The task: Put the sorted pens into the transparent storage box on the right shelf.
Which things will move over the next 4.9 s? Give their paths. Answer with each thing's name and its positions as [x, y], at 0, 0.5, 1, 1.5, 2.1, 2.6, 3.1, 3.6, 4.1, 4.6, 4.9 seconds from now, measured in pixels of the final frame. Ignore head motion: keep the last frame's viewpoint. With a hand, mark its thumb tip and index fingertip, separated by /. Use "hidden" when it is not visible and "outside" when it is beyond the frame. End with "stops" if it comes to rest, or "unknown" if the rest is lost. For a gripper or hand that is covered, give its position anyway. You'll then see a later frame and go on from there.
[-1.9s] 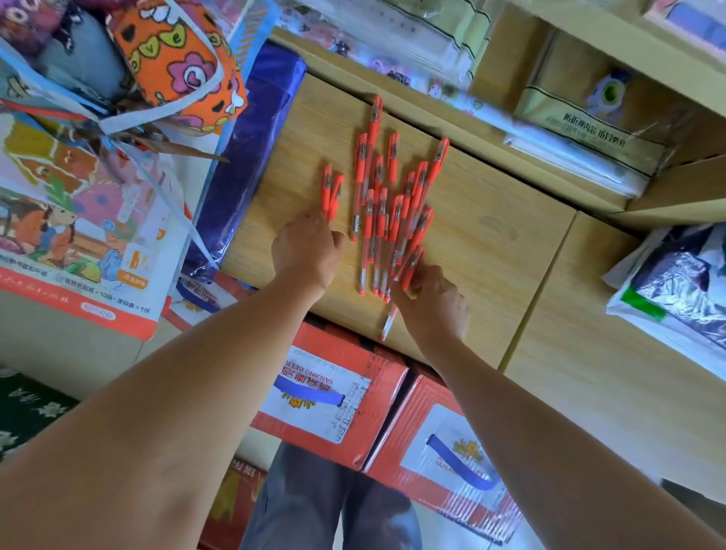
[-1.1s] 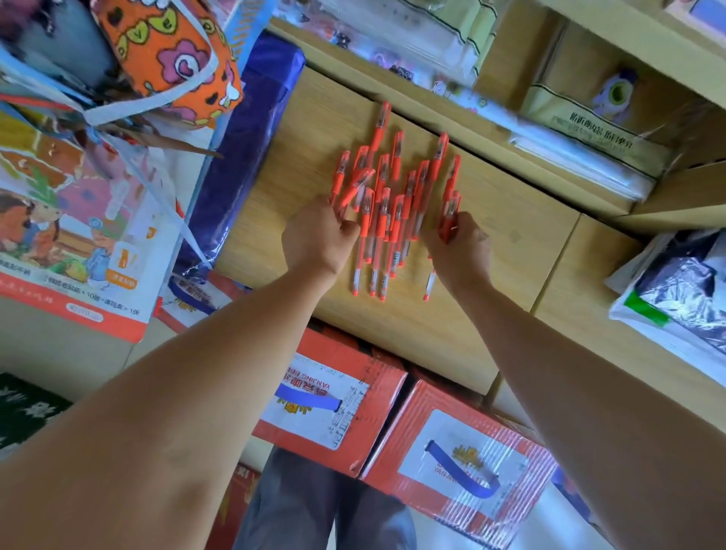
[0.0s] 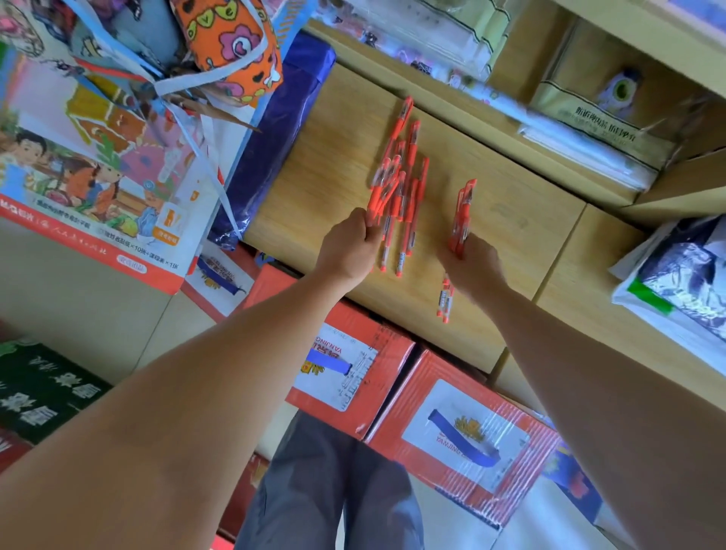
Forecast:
bunch of red gel pens: [380, 202] [490, 244] outside hidden hidden outside outside outside outside outside outside
bunch of red gel pens: [458, 240] [586, 308] outside hidden hidden hidden hidden hidden outside outside hidden
left hand: [373, 219]/[371, 232] [491, 276]/[476, 299] outside unknown
right hand: [443, 248]/[449, 256] [549, 302]/[540, 324] outside unknown

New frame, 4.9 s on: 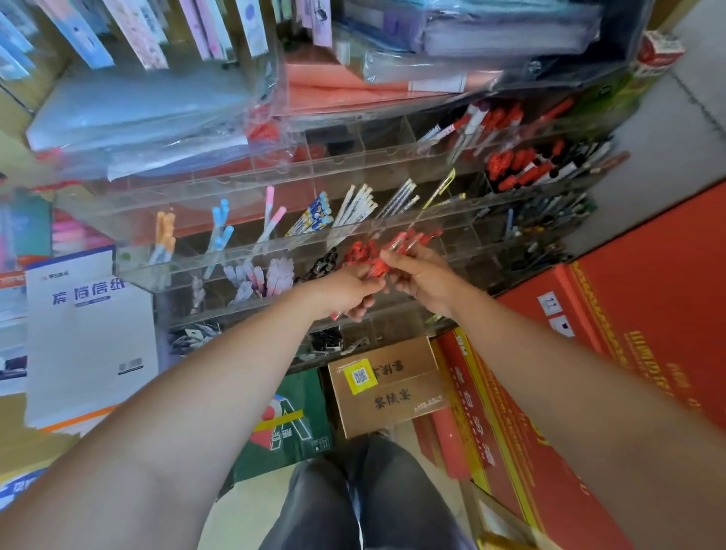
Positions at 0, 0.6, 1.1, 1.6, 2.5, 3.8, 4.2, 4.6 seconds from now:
bunch of red gel pens: [386, 257] [430, 240] [417, 235] [410, 239] [412, 241] [379, 253] hidden hidden
left hand: [385, 279]/[389, 287] [415, 266]/[414, 262] [374, 281]/[380, 245] [371, 273]/[379, 243] [376, 270]/[378, 243] [352, 277]/[357, 251] [155, 367]/[166, 356] outside
right hand: [381, 255]/[385, 253] [432, 235]/[437, 235] [428, 229]/[433, 226] [407, 237]/[415, 232] [411, 239]/[406, 246] [391, 247]/[393, 237] [199, 334]/[195, 330] outside

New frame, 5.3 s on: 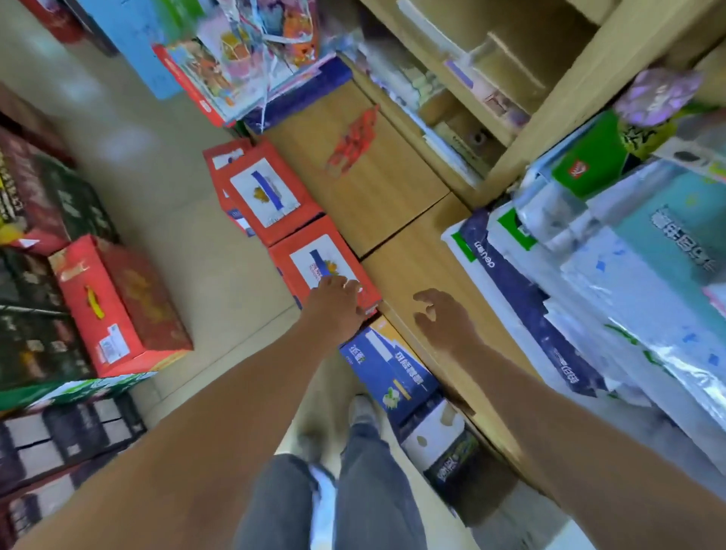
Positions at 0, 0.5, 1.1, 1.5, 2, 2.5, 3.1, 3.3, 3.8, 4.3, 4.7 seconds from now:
bunch of red gel pens: [348, 141] [348, 141] [348, 141] [356, 135] [352, 128] [332, 126] [320, 131] [319, 131] [333, 118] [397, 165] [581, 498]
bunch of red gel pens: [360, 145] [360, 145] [360, 145] [367, 150] [371, 138] [363, 130] [361, 133] [359, 136] [368, 126] [435, 219] outside
left hand: [359, 301]/[356, 278] [313, 188]/[322, 180] [343, 153]/[348, 128] [352, 152]/[350, 121] [343, 137]/[338, 128] [333, 130]/[328, 130] [327, 131]/[323, 134] [326, 129]/[324, 135] [339, 126]/[332, 126] [401, 176]/[400, 182] [564, 516]/[562, 521]
right hand: [418, 313]/[414, 298] [354, 204]/[357, 197] [350, 162]/[364, 164] [364, 172]/[377, 171] [366, 157]/[368, 159] [354, 129]/[371, 151] [356, 143]/[368, 151] [356, 145]/[356, 157] [370, 135]/[362, 142] [452, 220]/[421, 219] outside

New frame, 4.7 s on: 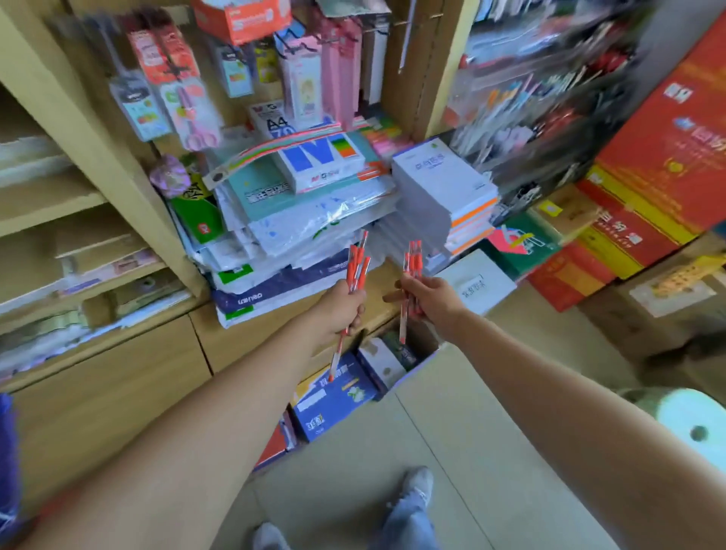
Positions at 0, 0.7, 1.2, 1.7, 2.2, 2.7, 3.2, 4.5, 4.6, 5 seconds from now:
bunch of red gel pens: [353, 284] [541, 197] [568, 133] [564, 111] [566, 104] [564, 108] [566, 108] [597, 101] stops
bunch of red gel pens: [411, 284] [594, 193] [621, 124] [608, 92] [607, 76] [582, 98] [569, 112] hidden hidden hidden
left hand: [361, 292]/[361, 293] [546, 201]/[546, 205] [568, 139]/[570, 141] [567, 115]/[566, 120] [572, 109]/[569, 112] [571, 113]/[565, 116] [571, 113]/[567, 117] [594, 117]/[588, 122] [596, 112]/[590, 118] [591, 103]/[581, 114]
right hand: [402, 274]/[398, 286] [574, 198]/[569, 205] [603, 128]/[606, 132] [591, 99]/[600, 105] [595, 82]/[598, 84] [572, 104]/[572, 107] [568, 116]/[575, 110] [592, 99]/[597, 99] stops

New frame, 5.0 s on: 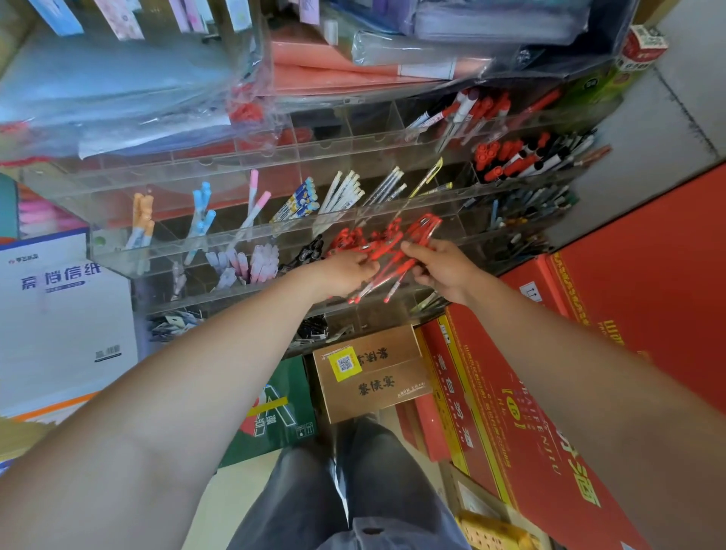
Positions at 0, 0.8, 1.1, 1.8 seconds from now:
bunch of red gel pens: [402, 256] [435, 231] [455, 209] [440, 218]
left hand: [379, 262]/[377, 264] [394, 253]/[390, 250] [371, 266]/[377, 225] [367, 264]/[376, 224]
right hand: [402, 249]/[403, 252] [438, 214]/[439, 223] [459, 195]/[459, 206] [444, 205]/[452, 212]

